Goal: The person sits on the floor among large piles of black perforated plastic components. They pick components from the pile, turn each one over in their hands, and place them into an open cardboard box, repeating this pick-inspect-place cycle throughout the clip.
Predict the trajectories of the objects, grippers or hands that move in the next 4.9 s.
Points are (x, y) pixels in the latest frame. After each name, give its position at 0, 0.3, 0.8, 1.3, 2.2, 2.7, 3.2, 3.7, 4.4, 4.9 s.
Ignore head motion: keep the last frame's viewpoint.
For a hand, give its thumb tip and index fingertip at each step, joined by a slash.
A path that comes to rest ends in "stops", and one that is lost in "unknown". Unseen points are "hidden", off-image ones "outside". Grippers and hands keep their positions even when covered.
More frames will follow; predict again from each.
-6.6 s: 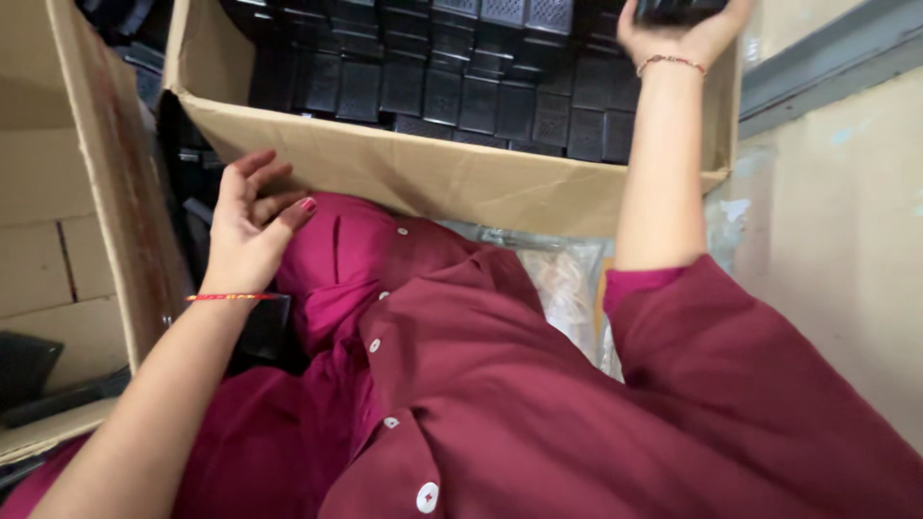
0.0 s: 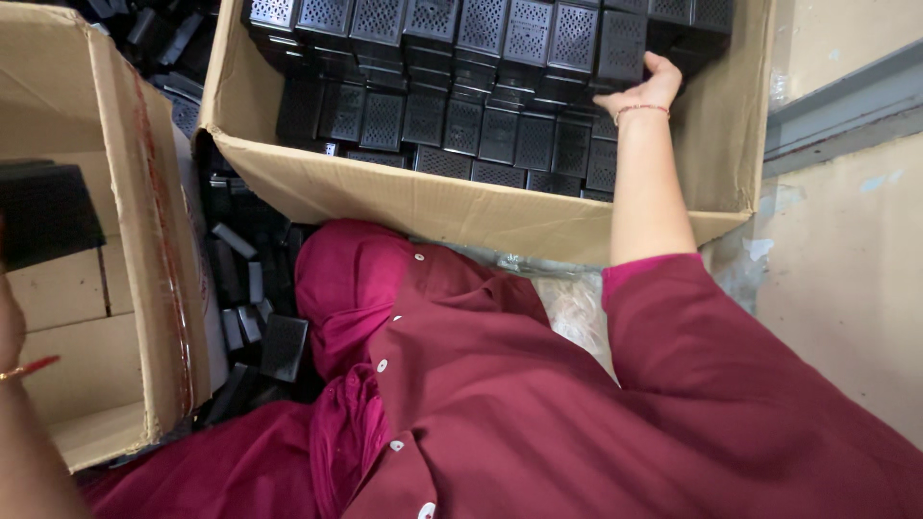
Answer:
open cardboard box: (89, 245) (89, 245) (89, 245) (89, 245) (89, 245) (38, 333) outside (10, 331) (48, 305) (65, 294)
stack of black plastic components: (46, 213) (90, 201) (350, 211) (751, 53) hidden hidden hidden hidden hidden hidden
stack of black plastic components: hidden hidden hidden hidden hidden (164, 278) (164, 278) (164, 278) (164, 278) (254, 246)
left hand: (23, 226)/(18, 218) (100, 216)/(21, 209) (326, 212)/(284, 164) (284, 211)/(233, 159) (181, 202)/(115, 151) (11, 231)/(21, 239) (61, 290)/(24, 291) (67, 293)/(24, 290) (74, 291)/(28, 283) (77, 300)/(10, 280)
right hand: (654, 29)/(624, 28) (674, 30)/(638, 43) (375, 220)/(362, 185) (770, 17)/(756, 18) (717, 45)/(696, 64) (190, 133)/(154, 125) (196, 214)/(210, 158) (245, 260)/(255, 209) (57, 269)/(70, 282) (235, 239)/(225, 197)

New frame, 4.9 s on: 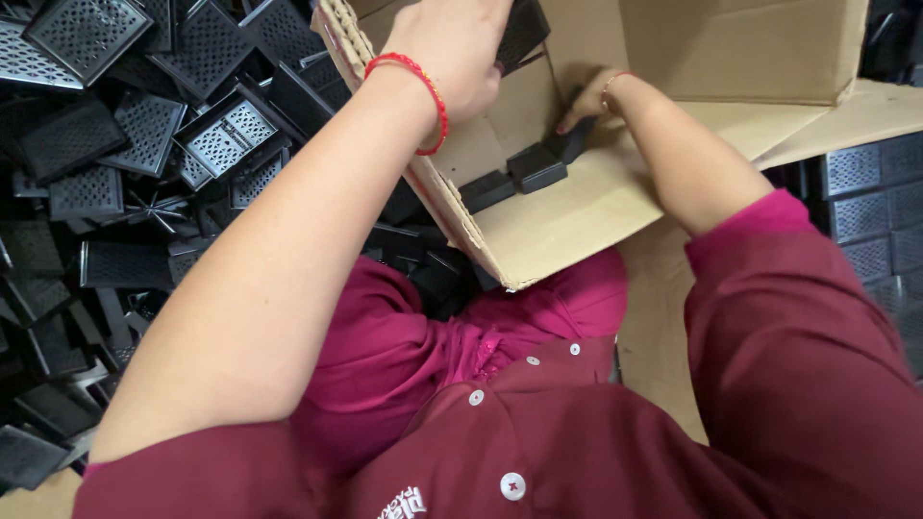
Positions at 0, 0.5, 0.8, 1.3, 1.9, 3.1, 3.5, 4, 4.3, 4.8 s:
open cardboard box: (584, 123) (585, 118) (590, 120) (587, 115) (584, 79) (719, 212) stops
stack of black plastic components: (537, 166) (540, 163) (527, 147) (469, 156) outside (580, 296) (625, 279) (748, 406) (814, 475) (828, 465)
black perforated plastic component: (524, 29) (530, 34) (533, 35) (538, 26) outside hidden hidden hidden hidden hidden
left hand: (493, 66)/(504, 3) (492, 57)/(497, 25) (500, 61)/(497, 37) (505, 57)/(509, 13) outside (543, 306)/(616, 264) (584, 283)/(633, 239) (667, 215)/(702, 170) (629, 183)/(648, 148) (580, 170)/(593, 143)
right hand: (538, 146)/(562, 113) (494, 165)/(535, 147) (508, 159)/(534, 129) (475, 215)/(441, 173) (598, 15)/outside (532, 300)/(604, 259) (592, 300)/(653, 254) unknown

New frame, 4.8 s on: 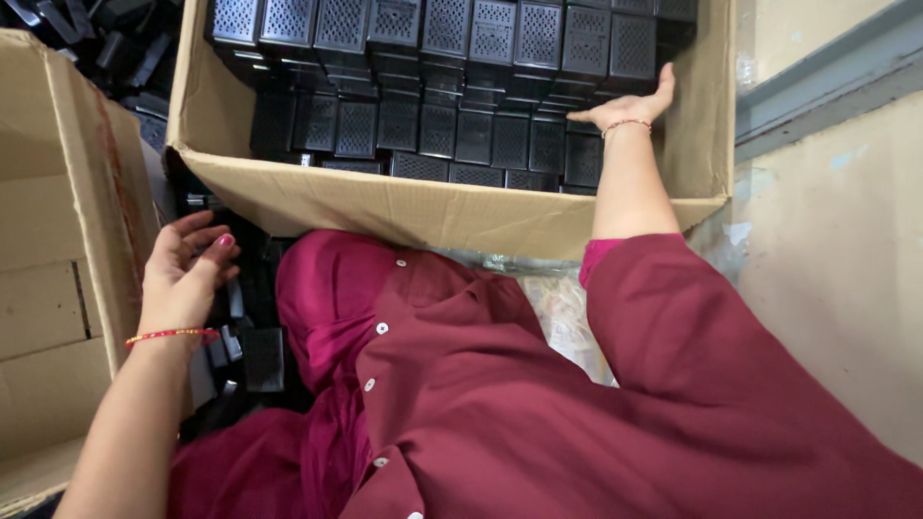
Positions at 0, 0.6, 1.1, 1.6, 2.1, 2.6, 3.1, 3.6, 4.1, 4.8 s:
open cardboard box: (69, 274) (69, 274) (69, 274) (121, 330) (11, 239) (46, 208) (46, 208) hidden hidden hidden
black perforated plastic component: hidden hidden hidden hidden hidden hidden (230, 306) (246, 305) (207, 262) (171, 308)
left hand: (226, 242)/(210, 217) (247, 237)/(231, 196) unknown
right hand: (683, 45)/(624, 67) (685, 45)/(691, 44) (259, 293)/(223, 217) (142, 248)/(149, 256) outside (201, 391)/(136, 350) (241, 296)/(230, 284) (252, 276)/(245, 273) (227, 258)/(200, 235) (195, 299)/(155, 285)

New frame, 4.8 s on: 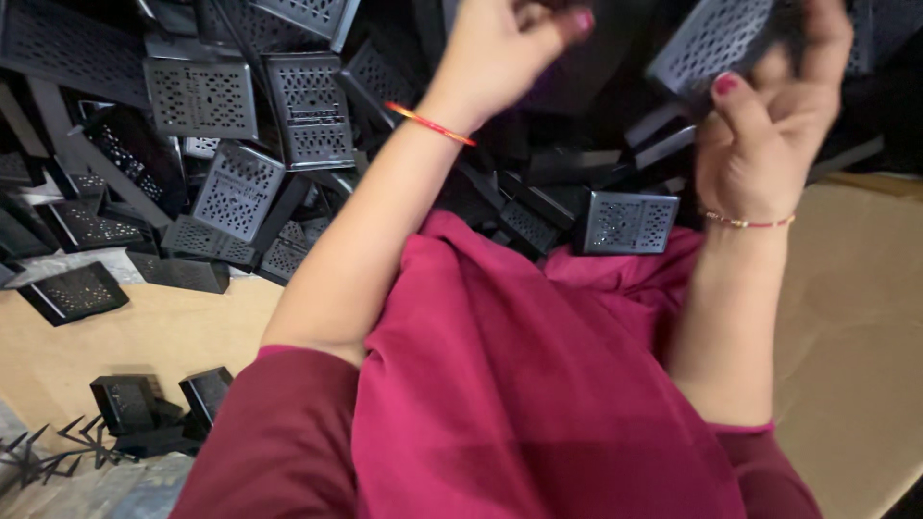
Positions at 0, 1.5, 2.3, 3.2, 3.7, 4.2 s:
black perforated plastic component: (717, 40) (639, 84) (618, 76) (595, 67) hidden hidden
left hand: (574, 27)/(564, 9) (603, 97)/(603, 17) (609, 120)/(605, 5) (510, 29)/(533, 33) unknown
right hand: (727, 90)/(777, 24) (671, 115)/(709, 36) (634, 132)/(664, 42) (633, 106)/(668, 56) (791, 47)/outside (622, 52)/(647, 4)

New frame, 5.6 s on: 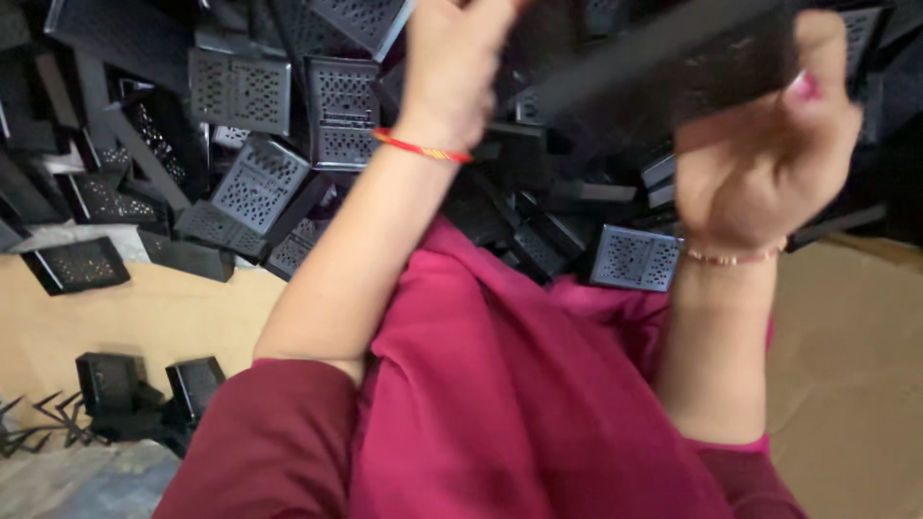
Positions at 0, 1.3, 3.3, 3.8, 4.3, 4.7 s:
black perforated plastic component: (663, 72) (626, 115) hidden hidden hidden hidden
black perforated plastic component: hidden hidden hidden (598, 56) (594, 81) (573, 88)
left hand: outside (633, 141)/(615, 44) unknown
right hand: (786, 94)/(769, 65) (645, 155)/(659, 89) (706, 16)/(754, 14) (664, 9)/(690, 21) (654, 35)/(669, 22) (576, 133)/(608, 68)

